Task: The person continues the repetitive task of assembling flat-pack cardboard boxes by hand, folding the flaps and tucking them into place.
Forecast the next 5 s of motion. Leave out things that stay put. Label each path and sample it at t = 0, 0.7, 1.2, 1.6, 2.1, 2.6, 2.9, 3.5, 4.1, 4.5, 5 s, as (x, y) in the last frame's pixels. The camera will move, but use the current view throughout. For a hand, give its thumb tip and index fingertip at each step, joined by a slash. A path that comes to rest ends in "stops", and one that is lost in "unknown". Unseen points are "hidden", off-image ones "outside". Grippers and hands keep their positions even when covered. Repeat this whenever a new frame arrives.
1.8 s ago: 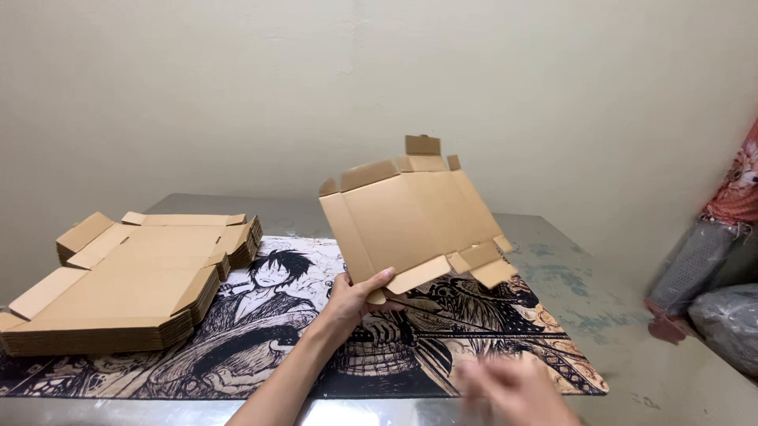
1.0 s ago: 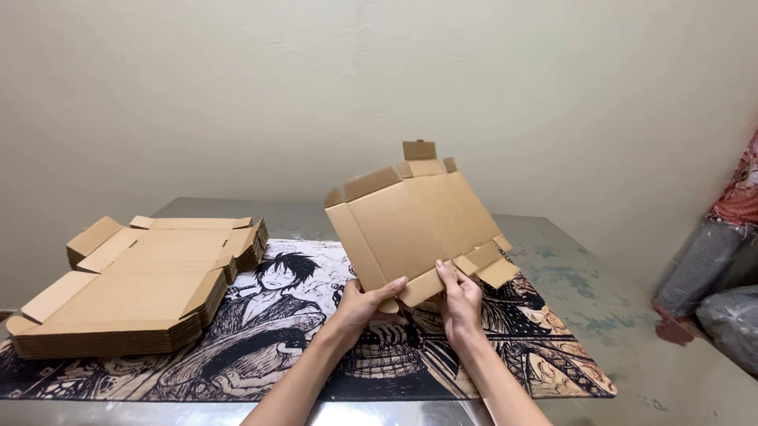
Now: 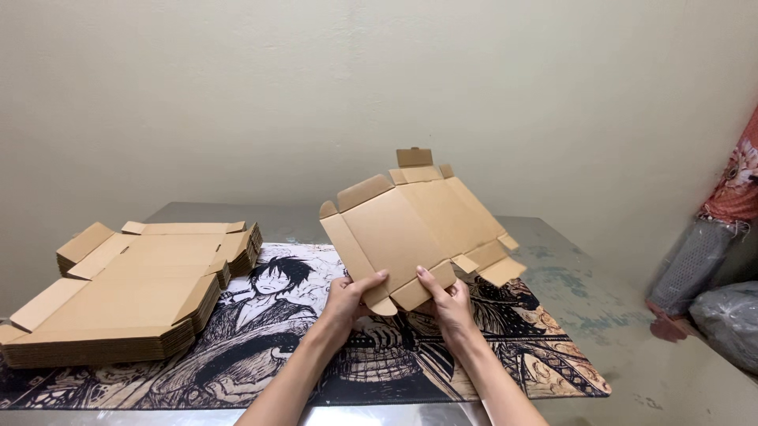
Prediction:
flat brown cardboard box blank: (422, 225) (404, 206) (402, 206) (400, 206) (400, 201) (403, 202) (404, 211) (406, 208) stops
left hand: (390, 275)/(380, 284) (397, 284)/(375, 276) (376, 268)/(361, 267) (368, 260)/(352, 264) (360, 260)/(355, 261) (373, 263)/(368, 260) (376, 273)/(373, 268) (382, 270)/(375, 267) (375, 270)/(367, 269) stops
right hand: (418, 267)/(422, 270) (411, 271)/(414, 275) (407, 279)/(413, 279) (416, 278)/(422, 278) (441, 268)/(449, 265) (452, 269)/(456, 271) (460, 267)/(463, 272) (453, 265)/(458, 273) (432, 266)/(438, 270) (434, 266)/(441, 271) (446, 261)/(452, 272)

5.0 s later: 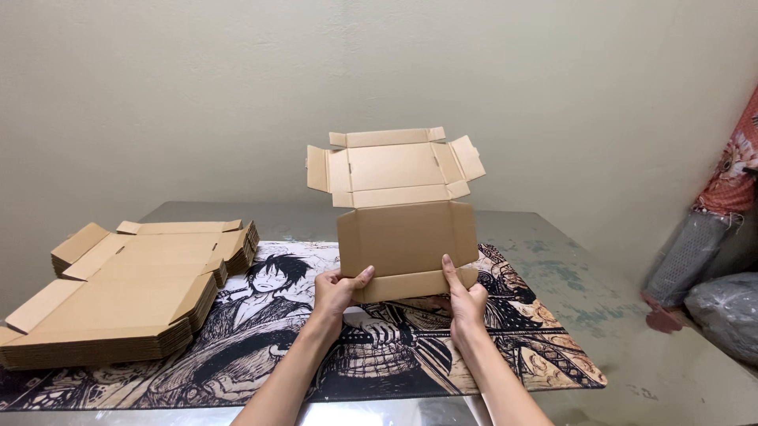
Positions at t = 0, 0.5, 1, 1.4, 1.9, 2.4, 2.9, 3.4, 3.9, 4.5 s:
left hand: (373, 268)/(364, 267) (374, 269)/(366, 266) (372, 268)/(363, 266) (366, 263)/(360, 263) (359, 261)/(351, 262) (363, 263)/(356, 263) stops
right hand: (443, 258)/(449, 269) (444, 256)/(448, 269) (431, 259)/(441, 269) (432, 261)/(445, 269) (423, 265)/(431, 267) (424, 264)/(432, 266) (419, 265)/(432, 265) (420, 265)/(434, 265) (424, 263)/(437, 262) (416, 272)/(430, 267)

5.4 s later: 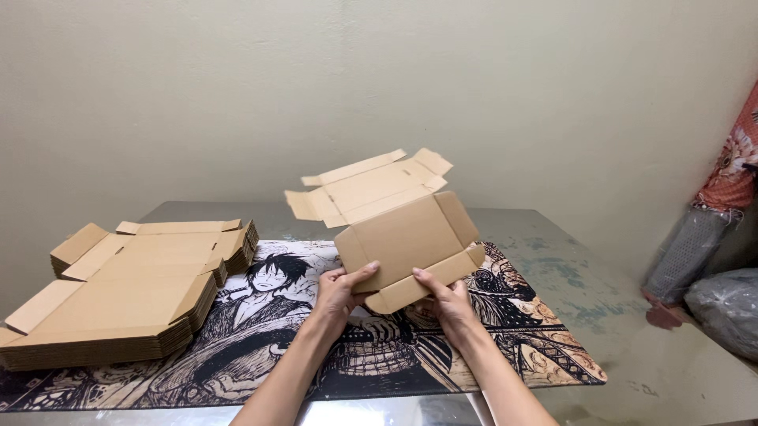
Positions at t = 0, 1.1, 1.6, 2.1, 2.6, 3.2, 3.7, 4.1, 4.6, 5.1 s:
flat brown cardboard box blank: (386, 213) (365, 227) (354, 213) (349, 207) (358, 193) (365, 209) (406, 202) (403, 215) (403, 226) (408, 230)
left hand: (377, 268)/(369, 270) (338, 243)/(344, 260) (351, 246)/(351, 254) (346, 247)/(346, 253) (360, 253)/(358, 258) (369, 256)/(361, 249) (372, 282)/(374, 263) (279, 237)/(309, 239) (339, 249)/(334, 262) (344, 252)/(340, 265)
right hand: (412, 268)/(423, 267) (407, 273)/(411, 274) (406, 272)/(409, 282) (404, 276)/(407, 288) (416, 272)/(417, 280) (407, 270)/(417, 270) (463, 262)/(472, 265) (470, 265)/(480, 267) (447, 262)/(462, 266) (435, 268)/(448, 265)

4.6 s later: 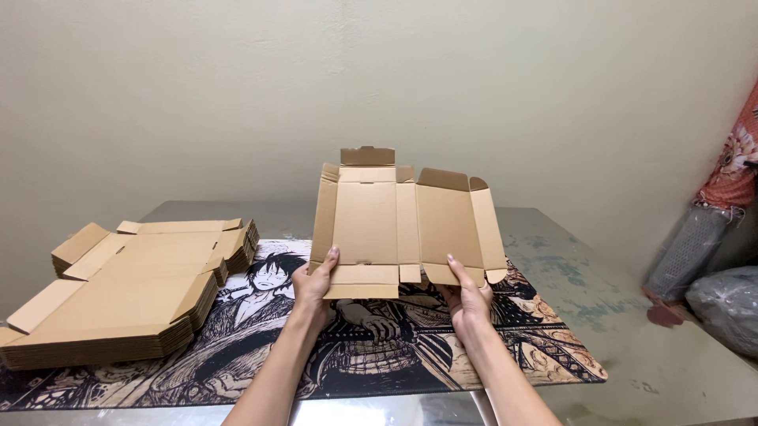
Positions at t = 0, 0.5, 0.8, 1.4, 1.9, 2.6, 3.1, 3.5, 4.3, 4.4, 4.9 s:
flat brown cardboard box blank: (403, 225) (407, 228) (419, 230) (417, 239) (378, 270) (380, 300) (387, 297) (397, 294) (380, 261) (380, 261) (379, 252)
left hand: (339, 248)/(334, 261) (344, 251)/(340, 264) (363, 255)/(356, 263) (369, 237)/(365, 252) (278, 239)/(309, 223) (313, 264)/(333, 263) (322, 278)/(328, 285) (356, 277)/(357, 272) (349, 279)/(339, 271) (349, 282)/(340, 273) (357, 271)/(341, 257)
right hand: (447, 260)/(462, 264) (435, 266)/(448, 264) (437, 267)/(458, 270) (436, 262)/(455, 266) (404, 277)/(427, 276) (401, 293)/(410, 287) (435, 279)/(430, 251) (460, 244)/(445, 242) (433, 268)/(446, 262) stops

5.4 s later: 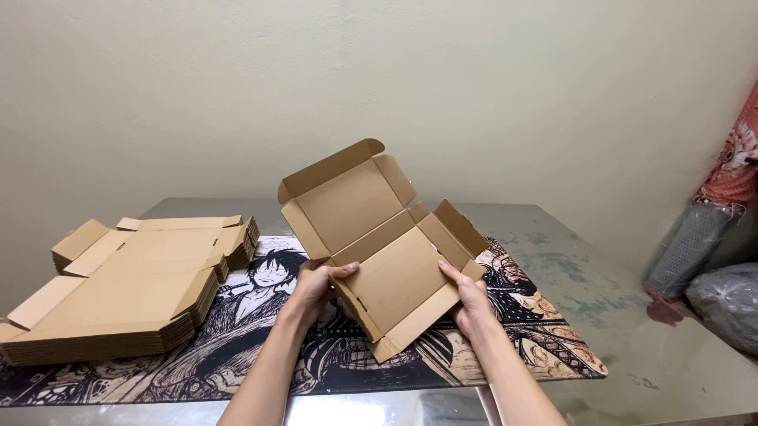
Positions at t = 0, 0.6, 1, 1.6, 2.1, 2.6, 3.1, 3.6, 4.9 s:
left hand: (360, 266)/(342, 253) (361, 264)/(343, 254) (360, 264)/(341, 254) (360, 263)/(342, 253) (361, 263)/(341, 253) (360, 263)/(341, 254) (359, 264)/(341, 255) (362, 263)/(343, 253) (342, 255)/(340, 250)
right hand: (434, 265)/(447, 259) (433, 264)/(447, 260) (434, 265)/(448, 259) (434, 265)/(447, 259) (434, 265)/(447, 261) (434, 265)/(447, 261) (435, 265)/(448, 261) (434, 264)/(447, 260) (452, 272)/(464, 276)

